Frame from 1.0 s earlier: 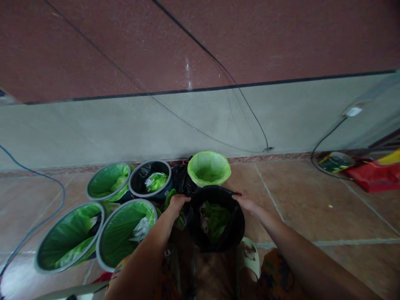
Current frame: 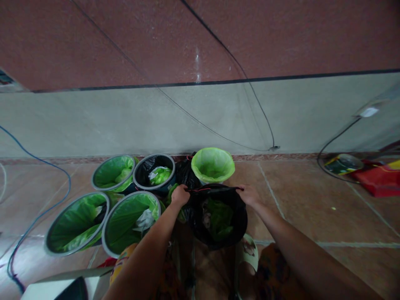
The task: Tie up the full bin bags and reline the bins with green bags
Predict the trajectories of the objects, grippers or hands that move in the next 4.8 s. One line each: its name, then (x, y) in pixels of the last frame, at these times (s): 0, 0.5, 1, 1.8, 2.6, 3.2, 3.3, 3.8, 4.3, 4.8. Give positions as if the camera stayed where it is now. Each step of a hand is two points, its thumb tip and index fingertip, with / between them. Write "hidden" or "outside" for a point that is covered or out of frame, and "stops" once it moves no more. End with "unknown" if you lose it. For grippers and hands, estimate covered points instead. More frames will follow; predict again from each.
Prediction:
black bin bag with red drawstring: (216, 215) (217, 216) (218, 216) (218, 214) (215, 208) (212, 205) (212, 205) (214, 213) (216, 211) (219, 219)
left hand: (186, 195)/(188, 189) (189, 192)/(190, 194) (188, 192)/(189, 194) (188, 191)/(190, 190) (189, 193)/(191, 193) (189, 190)/(192, 191) (189, 190)/(193, 192) (205, 195)/(207, 201) (204, 201)/(206, 202) (222, 206)/(227, 201)
right hand: (236, 191)/(233, 190) (242, 198)/(238, 197) (237, 196)/(236, 190) (232, 198)/(229, 197) (225, 222)/(228, 228) (226, 218)/(223, 218) (223, 213)/(219, 211) (214, 207)/(212, 199) (217, 188)/(216, 194) (218, 194)/(216, 197)

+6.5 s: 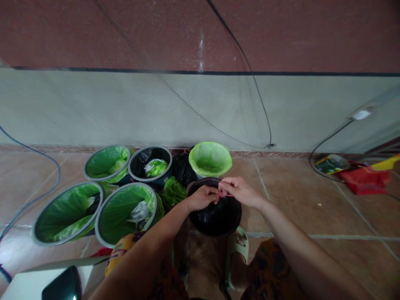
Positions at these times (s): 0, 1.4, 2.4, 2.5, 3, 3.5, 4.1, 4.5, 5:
left hand: (220, 197)/(222, 201) (216, 191)/(216, 194) (216, 195)/(218, 195) (216, 194)/(217, 195) (204, 192)/(205, 194) (211, 191)/(211, 193) (214, 197)/(216, 202) (210, 193)/(211, 193) (209, 193)/(216, 193)
right hand: (218, 184)/(222, 194) (222, 182)/(223, 191) (216, 196)/(212, 196) (216, 195)/(214, 196) (225, 194)/(221, 196) (217, 193)/(217, 197) (211, 192)/(212, 196) (212, 198)/(214, 203) (216, 193)/(210, 194)

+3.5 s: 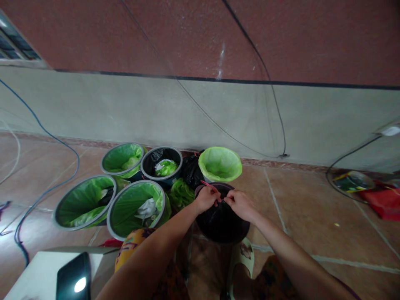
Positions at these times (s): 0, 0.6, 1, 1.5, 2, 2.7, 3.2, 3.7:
black bin bag with red drawstring: (222, 217) (222, 219) (222, 218) (222, 218) (222, 218) (221, 215) (222, 218) (214, 211)
left hand: (220, 195)/(220, 197) (223, 202)/(224, 207) (219, 198)/(220, 198) (218, 197)/(226, 199) (219, 194)/(223, 196) (209, 210)/(213, 198) (219, 203)/(222, 206) (222, 175)/(223, 176)
right hand: (226, 199)/(226, 203) (220, 196)/(221, 201) (221, 203)/(222, 209) (225, 198)/(219, 199) (223, 195)/(222, 200) (230, 205)/(227, 198) (223, 215)/(218, 197) (225, 182)/(219, 181)

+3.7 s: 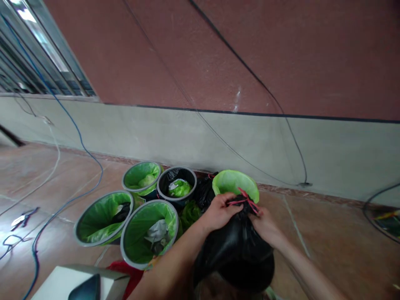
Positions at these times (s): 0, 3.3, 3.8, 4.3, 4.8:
black bin bag with red drawstring: (233, 242) (203, 171) stops
green bin bag: hidden (243, 207) (252, 239) (248, 245) (229, 221)
bundle of spare green bags: (191, 214) (193, 212) (202, 219) stops
left hand: (243, 204)/(244, 205) (206, 231)/(205, 222) (239, 218)/(242, 207) (236, 223)/(243, 222) (189, 202)/(193, 194)
right hand: (244, 209)/(237, 208) (260, 183)/(252, 184) (254, 212)/(242, 208) (263, 221)/(253, 212) (306, 216)/(293, 210)

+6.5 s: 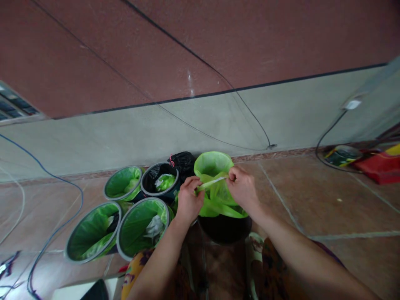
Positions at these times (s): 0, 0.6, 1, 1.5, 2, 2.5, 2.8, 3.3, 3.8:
green bin bag: (216, 200) (209, 198) (209, 207) (209, 211) (207, 213) (213, 220) (215, 211) stops
left hand: (200, 191)/(203, 187) (173, 189)/(175, 185) (194, 188)/(191, 186) (188, 191)/(188, 190) (178, 180)/(180, 182) (200, 187)/(203, 184) (194, 185)/(195, 183) (183, 187)/(187, 186) (184, 187)/(188, 183)
right hand: (231, 179)/(233, 182) (249, 171)/(243, 168) (254, 171)/(245, 169) (258, 170)/(249, 167) (239, 198)/(234, 188) (227, 185)/(216, 179) (245, 178)/(233, 169) (253, 179)/(242, 171) (234, 201)/(233, 177)

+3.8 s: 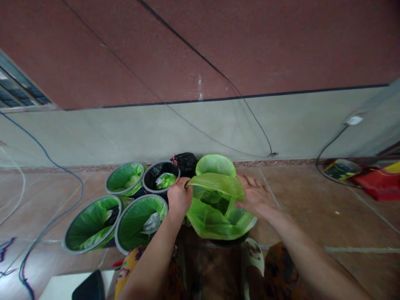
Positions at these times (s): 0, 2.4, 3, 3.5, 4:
green bin bag: (219, 208) hidden (222, 216) (223, 213) (226, 218)

